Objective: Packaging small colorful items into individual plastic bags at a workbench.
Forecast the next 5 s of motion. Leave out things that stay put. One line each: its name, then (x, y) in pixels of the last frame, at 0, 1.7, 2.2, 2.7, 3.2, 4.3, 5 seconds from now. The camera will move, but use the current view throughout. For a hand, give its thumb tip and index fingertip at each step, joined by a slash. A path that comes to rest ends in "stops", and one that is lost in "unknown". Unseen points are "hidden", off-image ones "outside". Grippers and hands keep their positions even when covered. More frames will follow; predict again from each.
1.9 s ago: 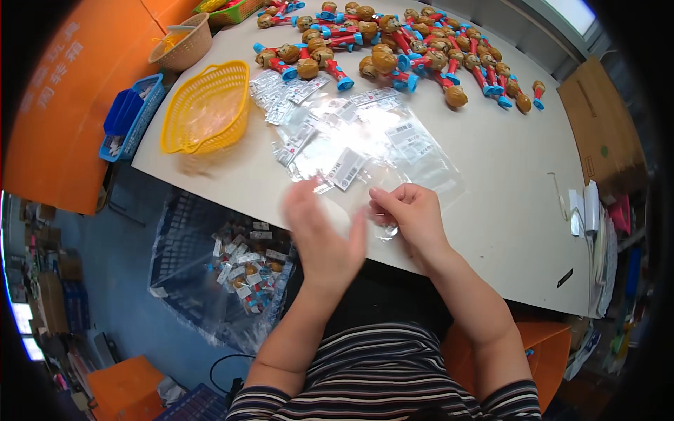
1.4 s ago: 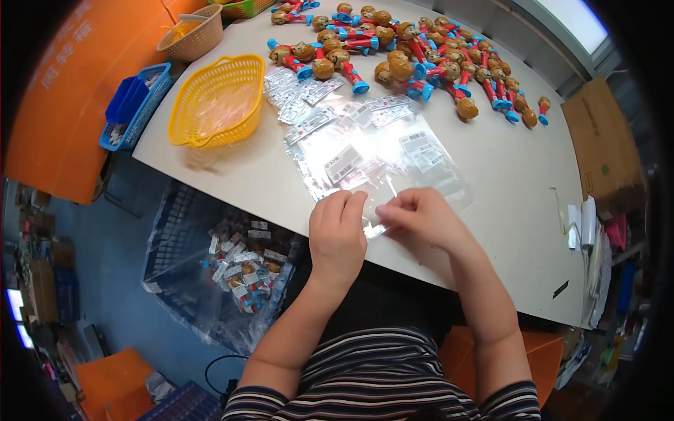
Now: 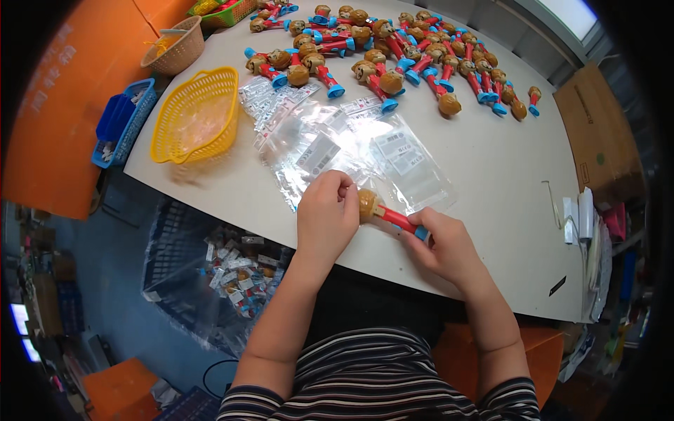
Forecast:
clear plastic bag with barcode label: (317, 157) (358, 176) (371, 181) (362, 196) (349, 191) (367, 181) (360, 182)
red and blue monkey toy: (389, 215) (381, 212) (373, 193) (362, 204) (348, 200) (361, 190) (354, 194)
left hand: (354, 188)/(349, 187) (392, 220)/(390, 215) (413, 241)/(422, 229) (403, 253)/(405, 243) (399, 253)/(397, 241) (236, 195)/(242, 201) (175, 109)/(171, 95)
right hand: (407, 235)/(416, 225) (406, 239)/(411, 228) (418, 232)/(419, 227) (402, 243)/(404, 236) (405, 232)/(399, 239) (416, 223)/(408, 233) (405, 227)/(398, 239)

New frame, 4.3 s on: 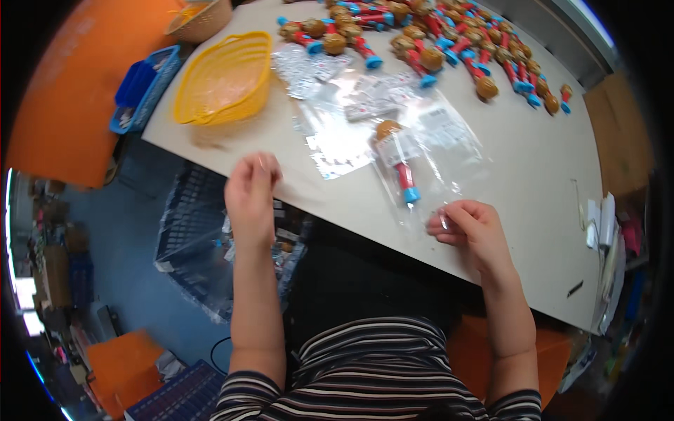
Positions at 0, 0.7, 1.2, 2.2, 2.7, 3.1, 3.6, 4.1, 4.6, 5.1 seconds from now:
clear plastic bag with barcode label: (402, 156) (395, 156) (395, 162) (398, 163) (397, 178) (398, 180) (393, 189) (402, 189) (403, 193) (408, 191)
red and blue monkey toy: (399, 162) (393, 164) (391, 168) (394, 172) (397, 189) (398, 190) (394, 199) (405, 199) (405, 202) (410, 202)
left hand: (264, 158)/(270, 165) (202, 70)/(197, 57) (389, 233)/(404, 225) (397, 236)/(406, 229) (382, 258)/(392, 250) (387, 258)/(394, 251) (377, 254)/(377, 250) (397, 276)/(400, 248) (386, 254)/(382, 253) (383, 234)/(382, 236)
right hand: (450, 203)/(440, 214) (439, 207)/(430, 219) (441, 216)/(431, 223) (439, 214)/(432, 203) (440, 235)/(434, 228) (437, 241)/(434, 231) (435, 245)/(433, 239) (443, 233)/(438, 236) (442, 238)/(439, 242) (440, 236)/(446, 228)

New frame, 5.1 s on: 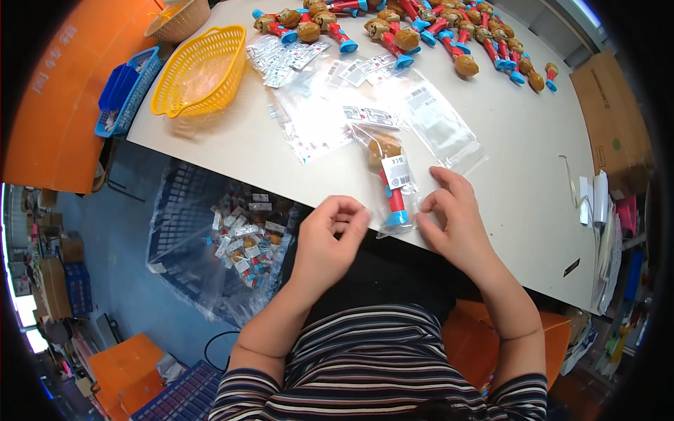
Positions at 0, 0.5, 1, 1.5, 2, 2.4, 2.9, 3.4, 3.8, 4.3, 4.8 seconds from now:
clear plastic bag with barcode label: (390, 172) (389, 177) (387, 181) (387, 180) (295, 215) (236, 227) hidden hidden hidden hidden hidden
red and blue monkey toy: (392, 182) (389, 186) (387, 188) (386, 190) (289, 223) hidden hidden hidden hidden hidden hidden
clear plastic bag with barcode label: (431, 114) (431, 114) (431, 114) (431, 114) (431, 114) (430, 114) (430, 116) (394, 133) (367, 121) stops
left hand: (364, 216)/(364, 217) (379, 215)/(376, 218) (368, 223)/(367, 223) (385, 222)/(352, 184) (305, 265)/(267, 230) (230, 246)/(220, 241) (408, 174)/(401, 148) (388, 148)/(371, 119) (377, 153)/(360, 129) (396, 154)/(397, 147) (404, 169)/(389, 145)
right hand: (425, 216)/(431, 207) (422, 218)/(429, 191) (422, 217)/(424, 199) (419, 218)/(420, 200) (402, 236)/(399, 213) (471, 161)/(484, 146) (466, 154)/(462, 157) (452, 156)/(449, 150) (428, 153)/(429, 151) (448, 132)/(465, 126) (399, 145)/(396, 159)

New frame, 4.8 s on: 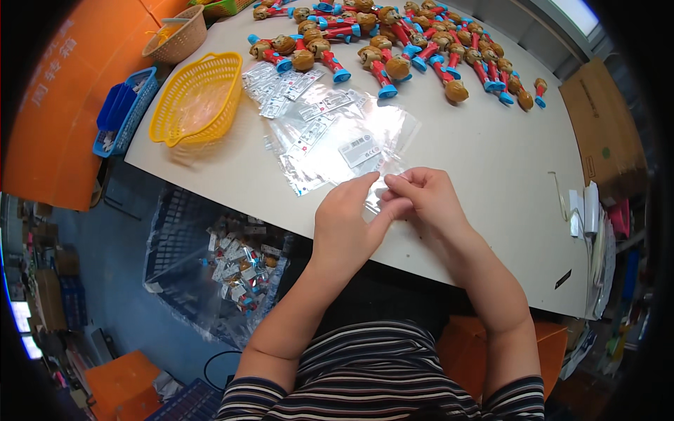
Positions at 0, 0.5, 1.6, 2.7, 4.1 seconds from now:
clear plastic bag with barcode label: (359, 155) (344, 156) (334, 172) (335, 161) (369, 155)
red and blue monkey toy: (393, 63) (393, 63) (428, 143) (418, 182) (415, 186)
left hand: (394, 201)/(380, 178) (356, 182)/(355, 176) (369, 200)/(370, 189) (388, 178)/(388, 171) (410, 195)/(413, 191)
right hand: (390, 175)/(387, 189) (376, 171)/(387, 186) (428, 111)/(440, 103) (427, 210)/(423, 197) (416, 210)/(429, 197)

